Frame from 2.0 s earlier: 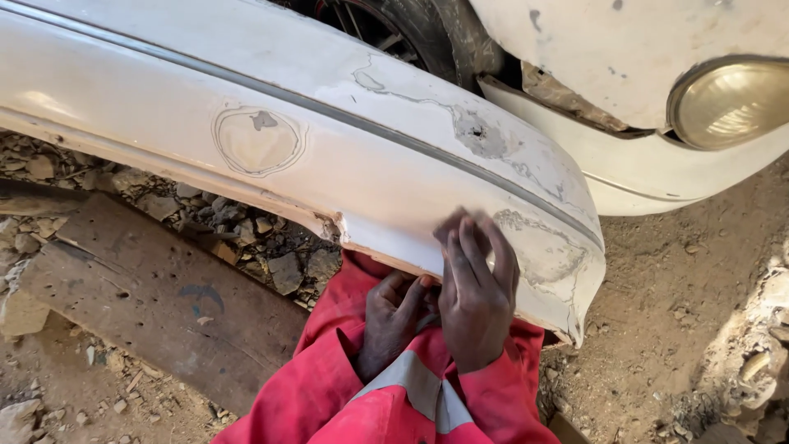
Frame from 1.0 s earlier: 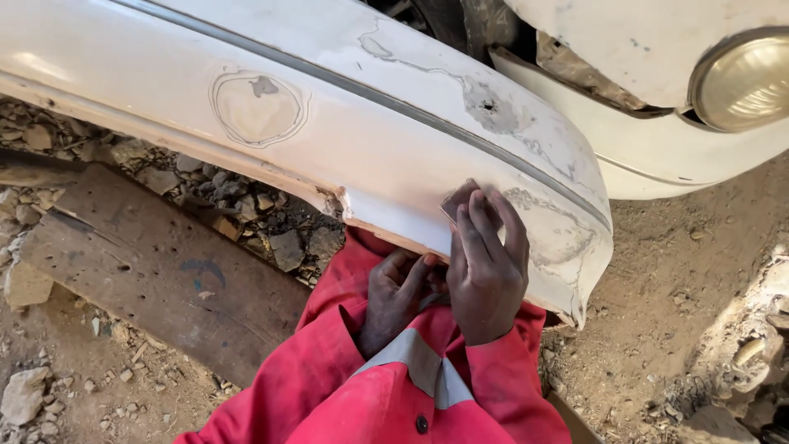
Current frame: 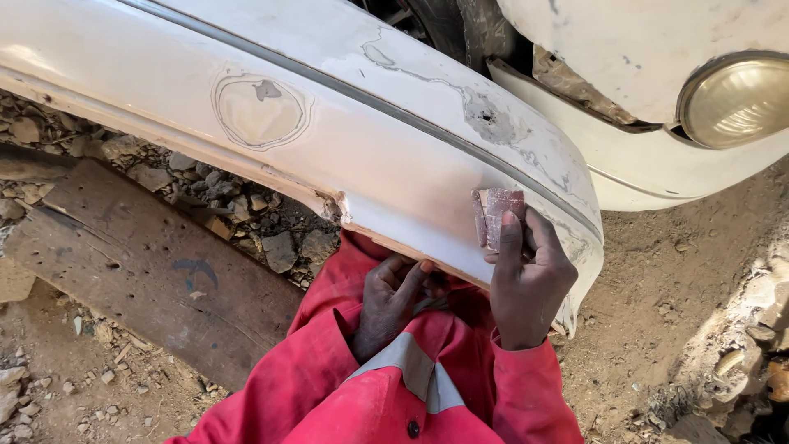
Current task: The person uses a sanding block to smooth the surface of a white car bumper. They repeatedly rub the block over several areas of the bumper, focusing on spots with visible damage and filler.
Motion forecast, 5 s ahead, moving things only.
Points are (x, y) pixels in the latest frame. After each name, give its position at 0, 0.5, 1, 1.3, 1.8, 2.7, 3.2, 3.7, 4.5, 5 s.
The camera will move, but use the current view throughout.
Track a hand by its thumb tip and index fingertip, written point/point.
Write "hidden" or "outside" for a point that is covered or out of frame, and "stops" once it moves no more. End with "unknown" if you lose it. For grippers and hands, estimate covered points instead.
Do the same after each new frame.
brown sandpaper sanding block: (498, 218) (499, 210) (472, 204) (468, 206) (466, 204) (471, 214) (475, 224) (462, 192) (467, 198) (471, 230)
right hand: (511, 215)/(515, 207) (511, 219)/(502, 211) (469, 222)/(464, 208) (469, 222)/(459, 209) (461, 222)/(456, 212) (461, 233)/(459, 221) (463, 239)/(461, 228) (452, 211)/(452, 197) (458, 216)/(459, 203) (463, 248)/(463, 235)

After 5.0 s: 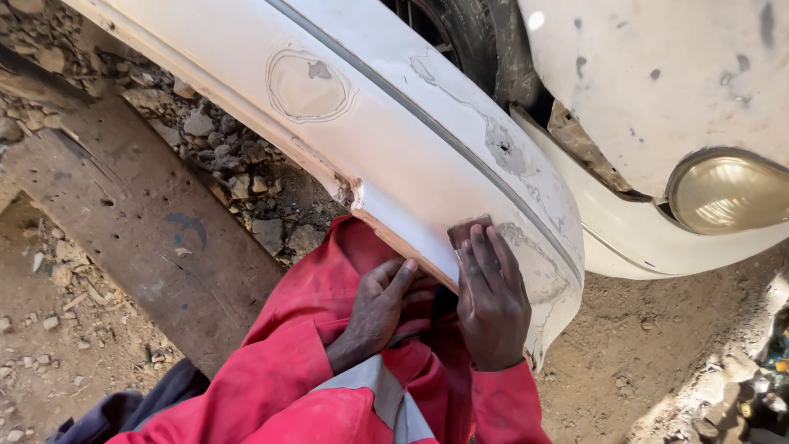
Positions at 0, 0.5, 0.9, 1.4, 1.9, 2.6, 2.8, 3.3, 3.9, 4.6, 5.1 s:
brown sandpaper sanding block: (472, 239) (475, 235) (474, 234) (475, 236) (478, 241) (464, 189) (475, 229) (478, 225) (481, 236) (468, 200) (472, 206)
right hand: (461, 254)/(463, 242) (463, 251)/(462, 235) (462, 253)/(464, 232) (461, 249)/(465, 235) (463, 252)/(465, 239) (453, 210)/(456, 198) (464, 244)/(463, 230) (465, 237)/(466, 225) (467, 249)/(470, 236) (456, 217)/(457, 208) (460, 222)/(461, 212)

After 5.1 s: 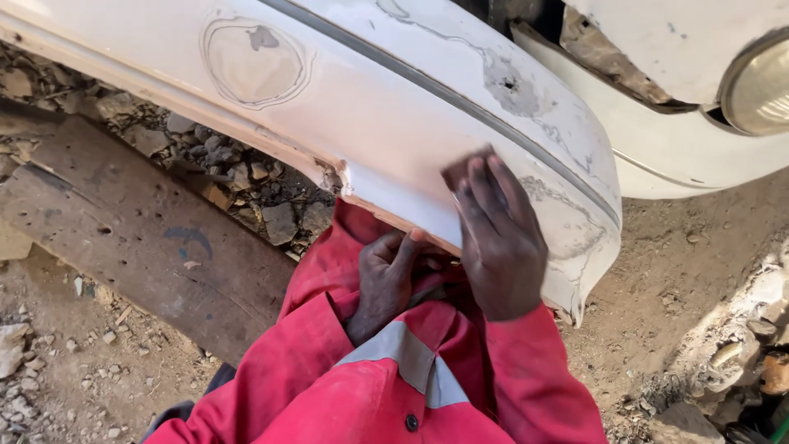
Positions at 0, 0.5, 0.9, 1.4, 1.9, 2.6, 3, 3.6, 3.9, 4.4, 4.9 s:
brown sandpaper sanding block: (472, 173) (475, 175) (493, 209) (488, 197) (474, 188) (481, 193) (480, 194) (488, 199) (464, 155) (466, 150) (474, 164)
right hand: (460, 195)/(460, 182) (464, 196)/(462, 184) (482, 227)/(479, 213) (480, 217)/(474, 204) (469, 211)/(462, 197) (475, 210)/(468, 199) (473, 214)/(467, 202) (481, 219)/(477, 204) (457, 181)/(455, 168) (458, 178)/(457, 162) (464, 188)/(464, 174)

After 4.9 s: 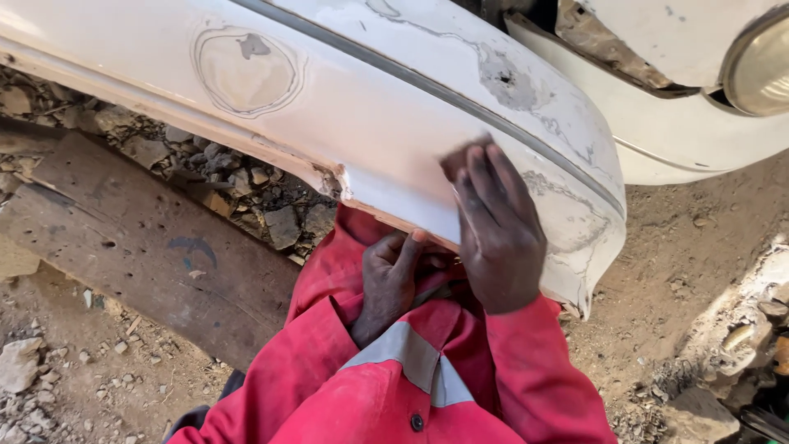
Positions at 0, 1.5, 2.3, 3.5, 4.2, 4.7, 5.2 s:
brown sandpaper sanding block: (469, 163) (488, 202) (452, 152) (446, 147) (452, 156) (442, 143) (452, 153)
right hand: (459, 187)/(459, 174) (479, 223)/(475, 207) (449, 181)/(444, 168) (441, 175)/(437, 160) (448, 182)/(443, 169) (438, 173)/(434, 159) (450, 179)/(443, 168)

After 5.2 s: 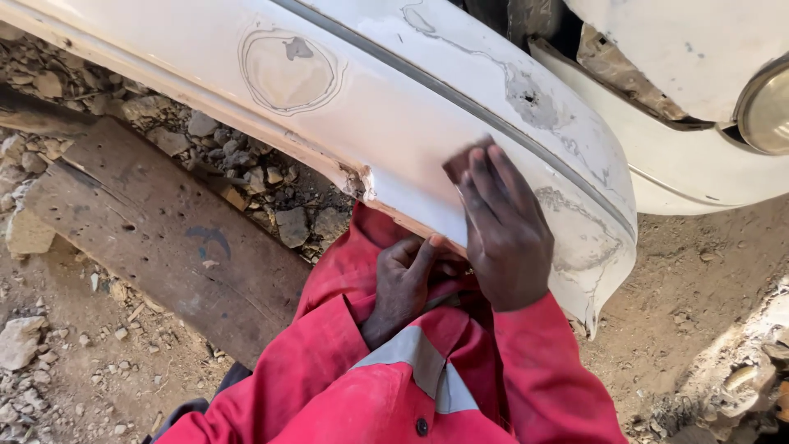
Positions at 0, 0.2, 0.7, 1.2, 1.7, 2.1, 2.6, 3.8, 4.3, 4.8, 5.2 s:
brown sandpaper sanding block: (472, 163) (486, 170) (504, 210) (504, 208) (504, 205) (504, 203) (505, 202) (508, 215) (500, 211) (499, 211) (485, 201)
right hand: (469, 187)/(462, 176) (481, 199)/(476, 184) (493, 234)/(496, 218) (489, 224)/(494, 209) (484, 221)/(492, 208) (490, 221)/(496, 208) (490, 222)/(493, 205) (499, 234)/(488, 217) (490, 230)/(483, 212) (499, 234)/(482, 214) (480, 225)/(472, 207)

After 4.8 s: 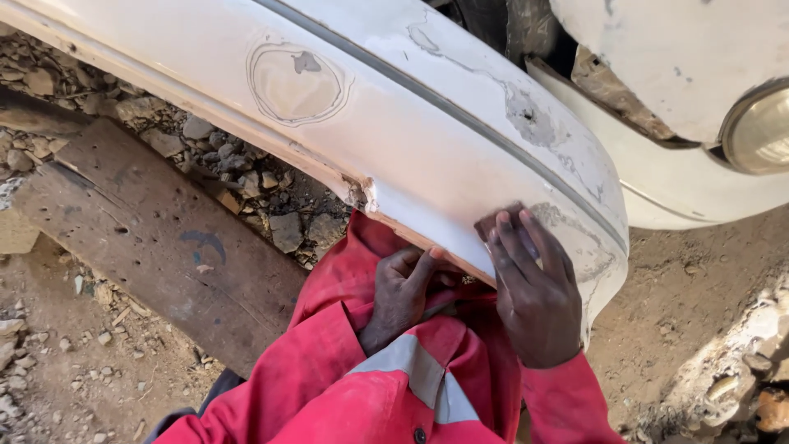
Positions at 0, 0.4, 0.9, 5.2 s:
brown sandpaper sanding block: (503, 228) (490, 218) stops
right hand: (502, 250)/(486, 230) (485, 241)/(477, 223) (486, 235)/(475, 218) (479, 246)/(476, 224)

